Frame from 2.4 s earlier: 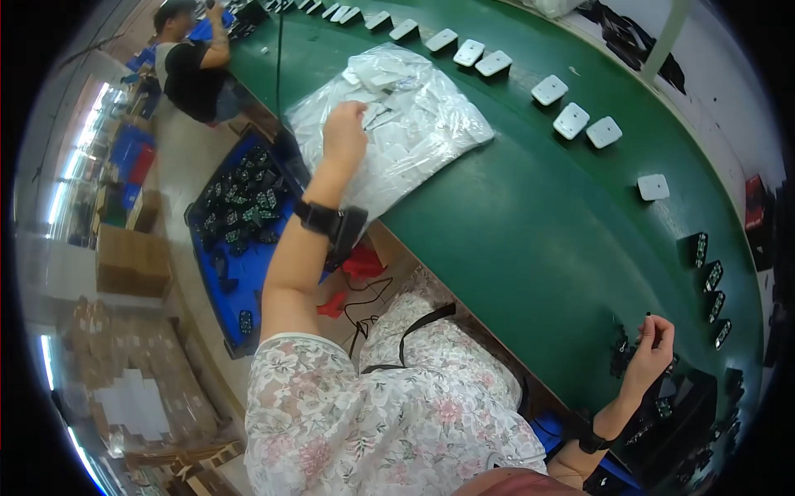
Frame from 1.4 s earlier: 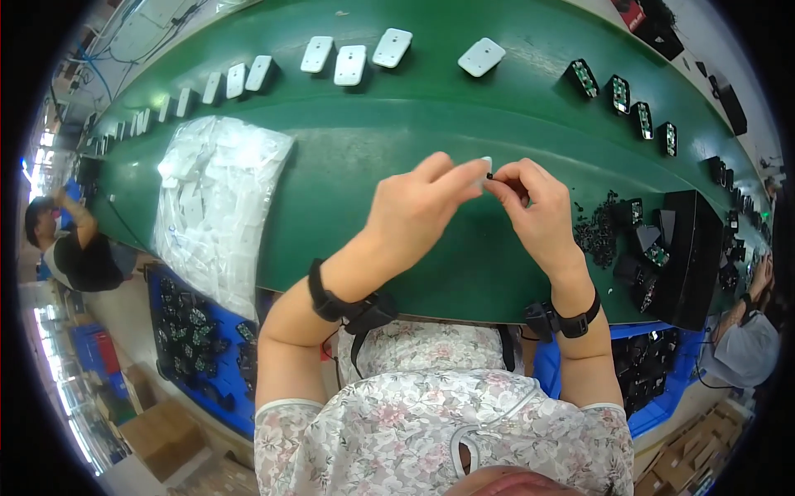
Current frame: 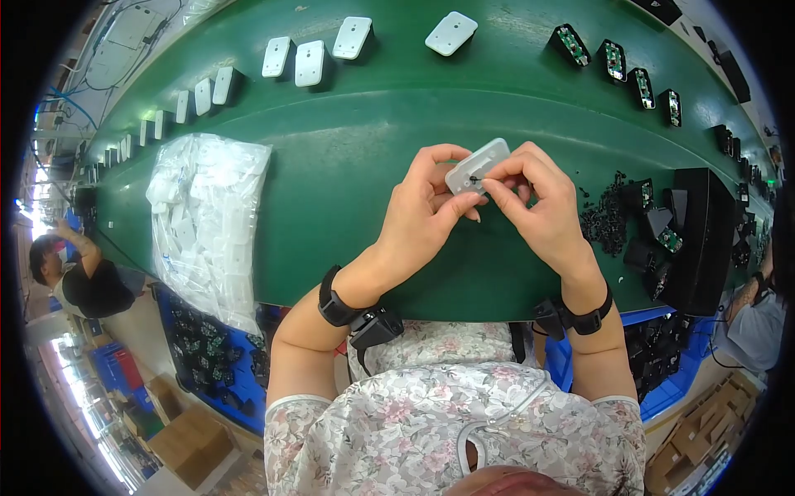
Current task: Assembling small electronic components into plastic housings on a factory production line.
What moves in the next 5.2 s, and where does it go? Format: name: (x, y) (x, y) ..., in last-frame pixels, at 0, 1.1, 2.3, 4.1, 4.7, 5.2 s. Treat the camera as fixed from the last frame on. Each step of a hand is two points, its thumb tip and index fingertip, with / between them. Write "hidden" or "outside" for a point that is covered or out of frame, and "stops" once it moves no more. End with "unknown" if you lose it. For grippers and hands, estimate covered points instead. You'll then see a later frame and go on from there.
white plastic cover: (478, 166) (486, 171) (462, 168) (492, 35) (480, 32) (480, 32)
black housing with circuit board: (570, 45) (570, 45) (488, 146) hidden hidden hidden
tiny black part: hidden hidden hidden hidden (568, 162) (521, 149)
left hand: (473, 192)/(464, 153) (463, 173)/(462, 150) (442, 165)/(458, 125) (489, 34)/(484, 53) (244, 170)/(227, 167) (204, 203)/(191, 216)
right hand: (493, 184)/(499, 182) (483, 180)/(498, 170) (506, 160)/(508, 126) (577, 190)/(578, 183) (574, 165)/(571, 158) (528, 151)/(530, 151)

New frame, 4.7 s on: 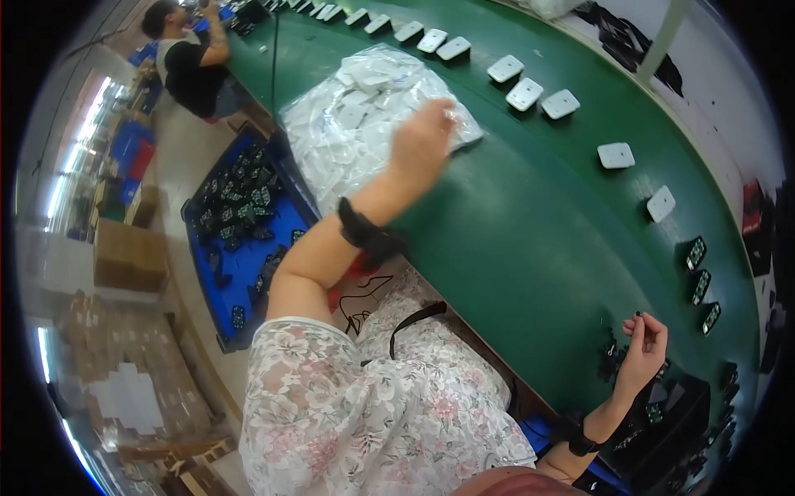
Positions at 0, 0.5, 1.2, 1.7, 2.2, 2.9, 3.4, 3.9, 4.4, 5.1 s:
white plastic cover: hidden hidden (615, 265) (608, 274) (604, 273) (607, 266) (608, 263) (600, 289) (570, 247) (594, 278)
black housing with circuit board: (694, 254) (694, 254) (694, 254) (694, 254) (694, 254) (694, 254) (694, 254) (694, 254) (689, 242) (640, 277)
tiny black part: (638, 314) (626, 283) (607, 269) (599, 278) (600, 274) (602, 268) (602, 268) (587, 254) (572, 241) (595, 280)
left hand: (460, 129)/(452, 114) (372, 112)/(349, 109) (602, 259)/(604, 258) (593, 277)/(597, 272) (594, 271)/(593, 268) (598, 263)/(594, 259) (598, 263)/(595, 259) (590, 283)/(592, 278) (577, 222)/(577, 222) (574, 272)/(605, 258)
right hand: (641, 318)/(642, 312) (630, 287)/(629, 288) (612, 281)/(615, 280) (605, 284)/(609, 287) (611, 284)/(622, 286) (607, 285)/(624, 279) (600, 280)/(611, 275) (593, 293)/(604, 288) (683, 217)/(702, 226) (633, 294)/(651, 274)

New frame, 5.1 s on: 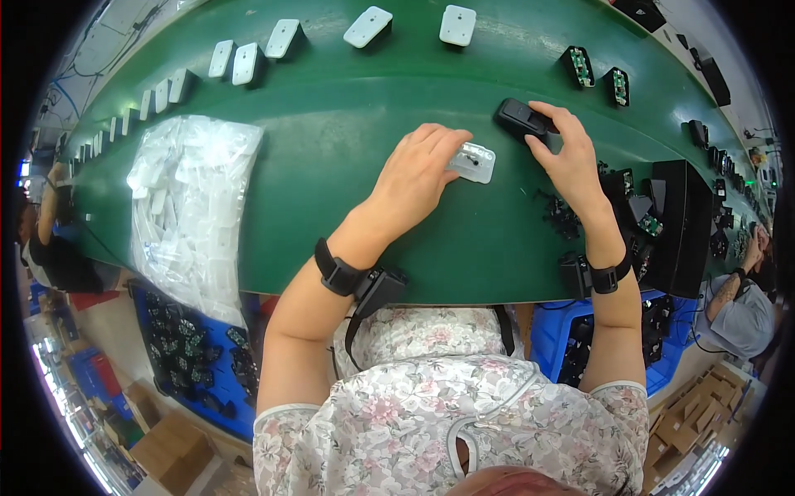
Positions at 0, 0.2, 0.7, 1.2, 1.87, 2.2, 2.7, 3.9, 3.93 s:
white plastic cover: (472, 161) (461, 167) hidden hidden (497, 34) (497, 43) stops
black housing with circuit board: (522, 120) (477, 151) (471, 165) (481, 159) hidden hidden hidden hidden hidden
left hand: (448, 171)/(466, 133) (428, 157)/(455, 119) (419, 174)/(464, 145) (439, 173)/(464, 135) (496, 35)/(488, 50) (492, 47)/(461, 52) (313, 154)/(293, 147) (140, 188)/(138, 187) (142, 179)/(139, 177)
right hand: (530, 139)/(534, 106) (497, 166)/(492, 129) (487, 179)/(475, 143) (482, 161)/(473, 127) (579, 196)/(587, 176) (534, 219)/(543, 206) (569, 194)/(567, 191) (520, 173)/(521, 170) (516, 169)/(517, 166)

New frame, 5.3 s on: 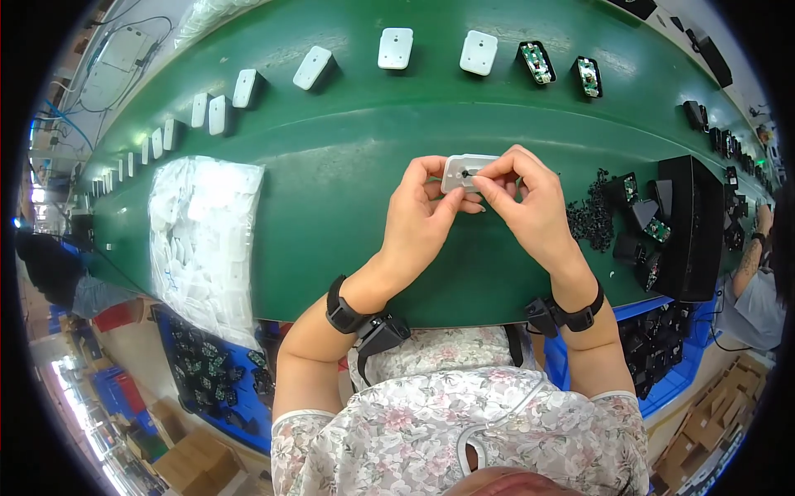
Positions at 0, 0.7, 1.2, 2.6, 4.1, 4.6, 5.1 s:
white plastic cover: (470, 174) (469, 173) (477, 169) hidden (495, 50) stops
black housing with circuit board: (535, 63) (535, 63) (535, 63) (468, 177) hidden hidden hidden
left hand: (457, 184)/(453, 164) (458, 179)/(451, 175) (448, 166)/(453, 161) (421, 184)/(456, 158) (487, 54)/(481, 63) (482, 55)/(450, 55) (382, 220)/(366, 208)
right hand: (481, 182)/(487, 181) (488, 169)/(503, 156) (475, 176)/(487, 163) (477, 184)/(473, 156) (608, 172)/(605, 158) (532, 193)/(539, 180) (557, 181)/(556, 178)

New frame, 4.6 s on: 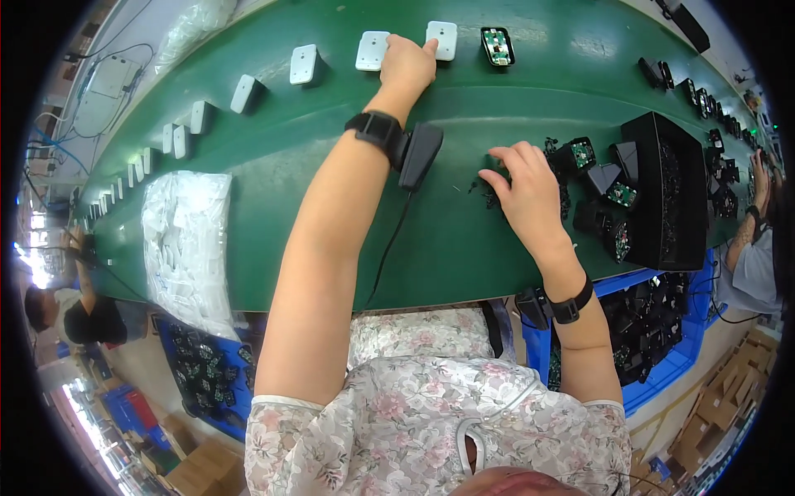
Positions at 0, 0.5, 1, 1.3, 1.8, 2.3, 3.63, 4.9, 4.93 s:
white plastic cover: (441, 40) (409, 43) stops
white plastic cover: hidden hidden hidden hidden (367, 146) (401, 139) (395, 142) (377, 155) (376, 155)
black housing with circuit board: (497, 47) (497, 47) (497, 47) (497, 47) (497, 47) (497, 47) (497, 47) (497, 47) (477, 44)
tiny black part: hidden hidden (476, 135) (454, 141) (384, 158) (404, 144) hidden (373, 149) (372, 150)
left hand: (436, 44)/(407, 49) (345, 209)/(329, 199) (168, 232)/(160, 224) (162, 214)/(157, 212) (344, 152)/(358, 152) (395, 157)/(399, 145) (393, 157)/(388, 153) (357, 140)/(360, 137) (357, 139)/(360, 136)
right hand: (493, 171)/(499, 157) (518, 156)/(517, 153) (484, 138)/(482, 135) (463, 143)/(460, 138) (402, 151)/(399, 147) (417, 141)/(423, 138) (406, 153)/(416, 149) (456, 72)/(477, 41) (468, 58)/(494, 26)

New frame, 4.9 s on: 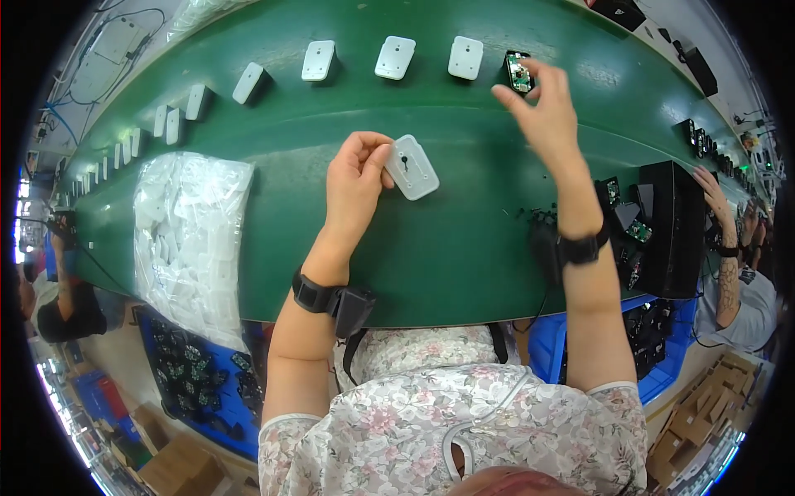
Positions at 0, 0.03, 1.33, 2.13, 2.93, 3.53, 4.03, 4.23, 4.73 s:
white plastic cover: (411, 167) (410, 167) hidden hidden (507, 61) stops
black housing with circuit board: (519, 72) (520, 72) (442, 194) (460, 173) hidden hidden hidden hidden hidden
left hand: (390, 149)/(393, 145) (390, 148)/(393, 144) (401, 192)/(430, 161) (425, 185)/(432, 150) (508, 65)/(488, 78) (181, 197)/(175, 190) (169, 193)/(165, 190) (152, 199)/(150, 199) (399, 151)/(415, 135)
right hand: (493, 95)/(517, 68) (504, 82)/(532, 55) (457, 197)/(451, 168) (448, 166)/(445, 150) (540, 227)/(543, 219) (563, 191)/(558, 178) (564, 181)/(558, 167) (563, 170)/(555, 159) (500, 140)/(499, 107)

